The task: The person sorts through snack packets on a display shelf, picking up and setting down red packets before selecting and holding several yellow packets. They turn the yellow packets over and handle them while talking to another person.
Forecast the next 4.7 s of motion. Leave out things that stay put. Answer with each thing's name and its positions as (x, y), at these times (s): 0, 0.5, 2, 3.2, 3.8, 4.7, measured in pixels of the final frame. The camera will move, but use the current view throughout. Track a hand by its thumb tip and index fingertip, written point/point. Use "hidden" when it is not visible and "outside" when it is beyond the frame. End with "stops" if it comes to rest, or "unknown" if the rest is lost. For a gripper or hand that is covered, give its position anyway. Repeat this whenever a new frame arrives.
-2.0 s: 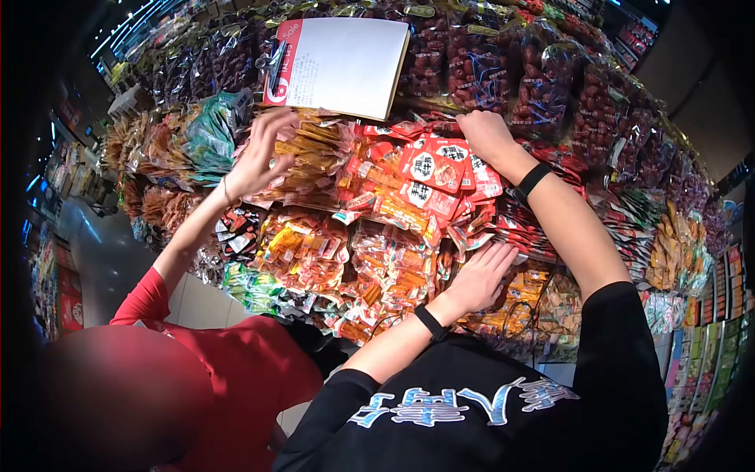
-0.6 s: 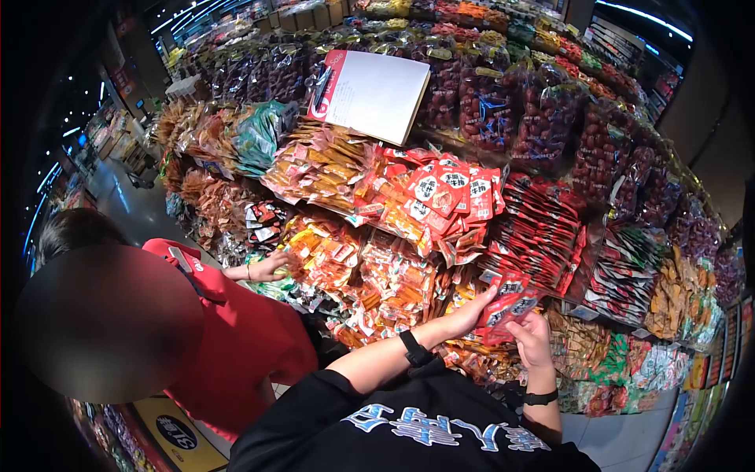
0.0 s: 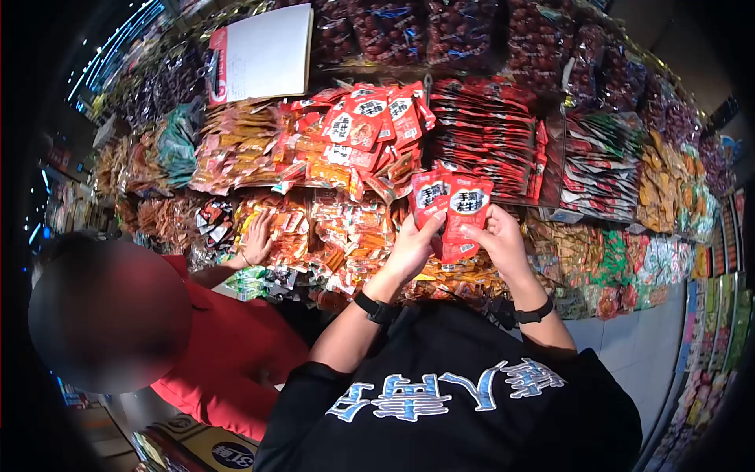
bunch of red snack packets: (449, 212) (451, 209) (442, 207) (438, 211) (433, 208) (431, 210)
right hand: (465, 228)/(469, 216) (475, 221)/(474, 209) (514, 162)/(509, 153) (460, 226)/(465, 219) (519, 175)/(518, 171) (508, 182)/(507, 178)

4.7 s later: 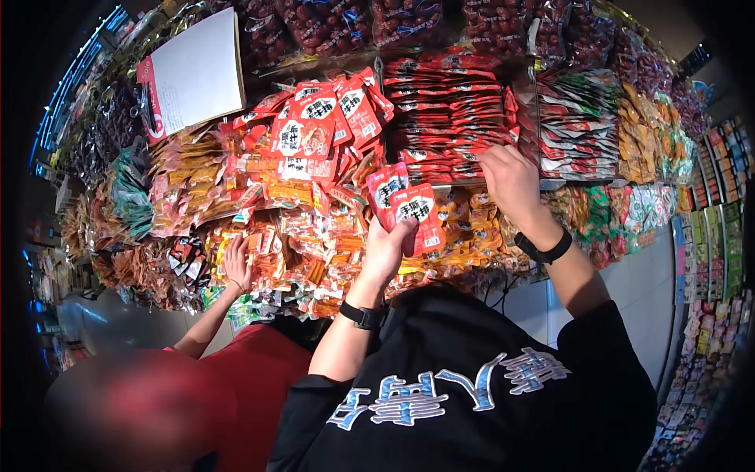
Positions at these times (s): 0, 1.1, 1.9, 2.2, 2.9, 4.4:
bunch of red snack packets: (407, 210) (409, 209) (405, 218) (435, 214) (534, 133) (512, 134)
left hand: (410, 217)/(408, 210) (415, 217)/(412, 211) (413, 228)/(411, 218) (413, 210)/(424, 204) (462, 205)/(457, 199) (499, 164)/(483, 123)
right hand: (487, 165)/(485, 161) (478, 150)/(474, 146) (457, 168)/(458, 157) (447, 217)/(443, 204) (536, 148)/(547, 139) (501, 123)/(517, 107)

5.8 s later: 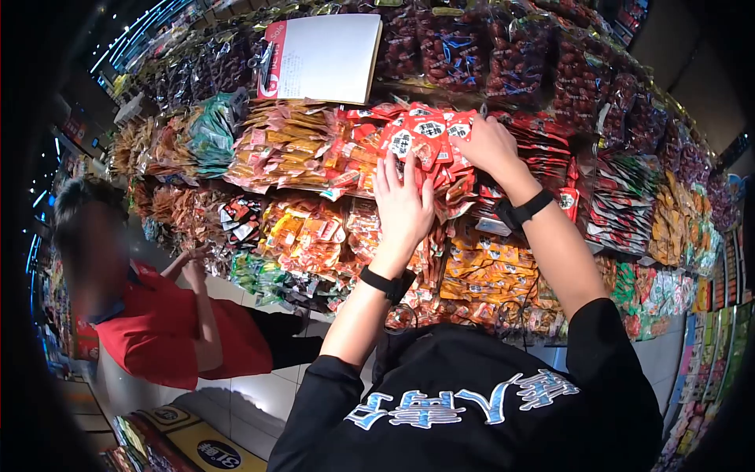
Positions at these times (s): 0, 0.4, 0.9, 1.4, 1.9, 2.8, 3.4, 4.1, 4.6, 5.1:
bunch of red snack packets: (460, 135) (455, 133) (463, 125) (441, 137) (420, 139) (488, 210) (509, 221) (511, 219) (534, 217) (579, 164)
left hand: (427, 182)/(408, 153) (428, 187)/(409, 159) (429, 190)/(408, 160) (429, 191)/(417, 161) (430, 191)/(412, 164) (466, 195)/(483, 187) (516, 227)/(520, 221) (518, 222)/(519, 215) (519, 240)/(508, 220) (509, 241)/(505, 232)
right hand: (456, 139)/(478, 124) (445, 143)/(464, 123) (463, 122)/(475, 117) (436, 133)/(438, 123) (424, 150)/(433, 122) (494, 217)/(506, 191) (584, 215)/(599, 203) (556, 212)/(565, 195) (537, 218)/(540, 202) (580, 166)/(596, 147)

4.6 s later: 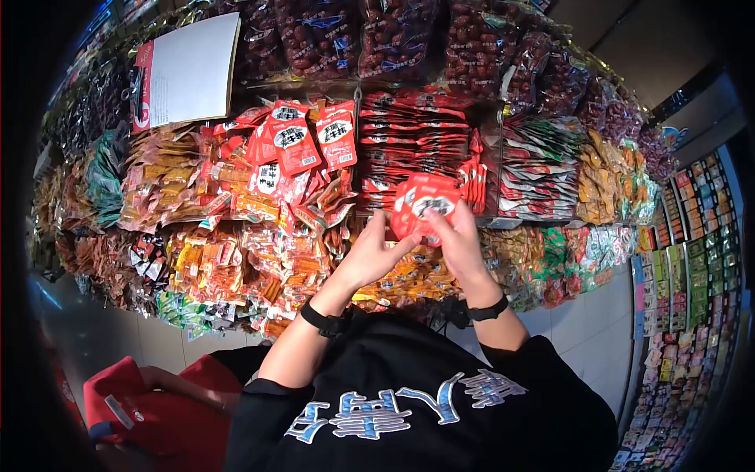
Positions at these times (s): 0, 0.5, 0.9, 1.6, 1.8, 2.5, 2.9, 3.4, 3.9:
bunch of red snack packets: (427, 209) (481, 137) (478, 136) hidden hidden hidden hidden hidden hidden
bunch of red snack packets: (295, 145) (295, 145) (295, 145) (278, 141) (271, 129) (303, 95) (350, 186) (378, 205) (406, 219)
left hand: (412, 238)/(398, 216) (400, 242)/(396, 230) (398, 244)/(395, 234) (387, 263)/(388, 257) (379, 269)/(380, 256) (334, 242)/(340, 231) (341, 201)/(340, 176) (371, 207)/(365, 187) (389, 224)/(387, 200)
right hand: (428, 211)/(430, 191) (482, 139)/(501, 115) (474, 135)/(496, 116) (261, 154)/(286, 120) (251, 159)/(280, 109) (318, 99)/(308, 78) (366, 206)/(355, 171) (448, 211)/(451, 193) (408, 223)/(408, 200)

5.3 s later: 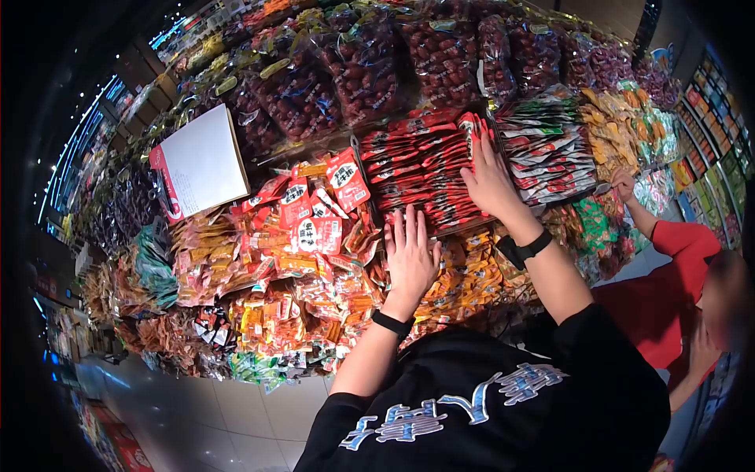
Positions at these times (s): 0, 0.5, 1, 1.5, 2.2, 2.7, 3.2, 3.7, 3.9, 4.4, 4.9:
bunch of red snack packets: (316, 235) (316, 235) (316, 235) (316, 235) (316, 235) (315, 221) (344, 210) (480, 164) (482, 134) (474, 127) (474, 132)
right hand: (465, 170)/(479, 139) (479, 147)/(486, 149) (476, 151)/(483, 156) (477, 157)/(481, 158) (321, 226)/(331, 195) (316, 230)/(328, 202) (348, 213)/(335, 194) (476, 173)/(489, 157) (484, 140)/(499, 119) (473, 137)/(489, 114) (456, 147)/(480, 118)

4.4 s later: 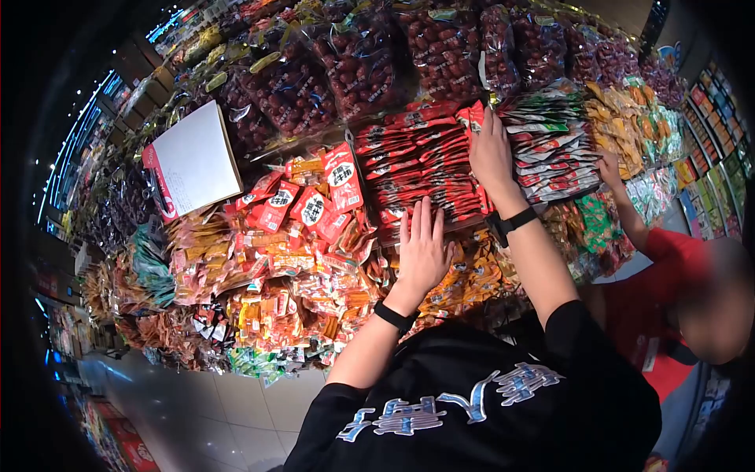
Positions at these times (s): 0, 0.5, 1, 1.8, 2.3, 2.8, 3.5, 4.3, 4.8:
bunch of red snack packets: (342, 178) (342, 178) (342, 178) (342, 178) (338, 183) (312, 196) (313, 205) (272, 271) (265, 278)
left hand: (453, 242)/(438, 209) (451, 246)/(439, 210) (452, 248)/(438, 210) (451, 252)/(441, 215) (331, 246)/(323, 241) (284, 229)/(265, 218) (277, 221)/(261, 217) (254, 279)/(266, 249) (266, 281)/(263, 257)
right hand: (473, 132)/(490, 108) (456, 142)/(481, 112) (453, 144)/(475, 110) (433, 143)/(444, 109) (348, 194)/(324, 150) (315, 197)/(300, 175) (316, 208)/(306, 186) (277, 266)/(252, 244) (263, 198)/(255, 182)

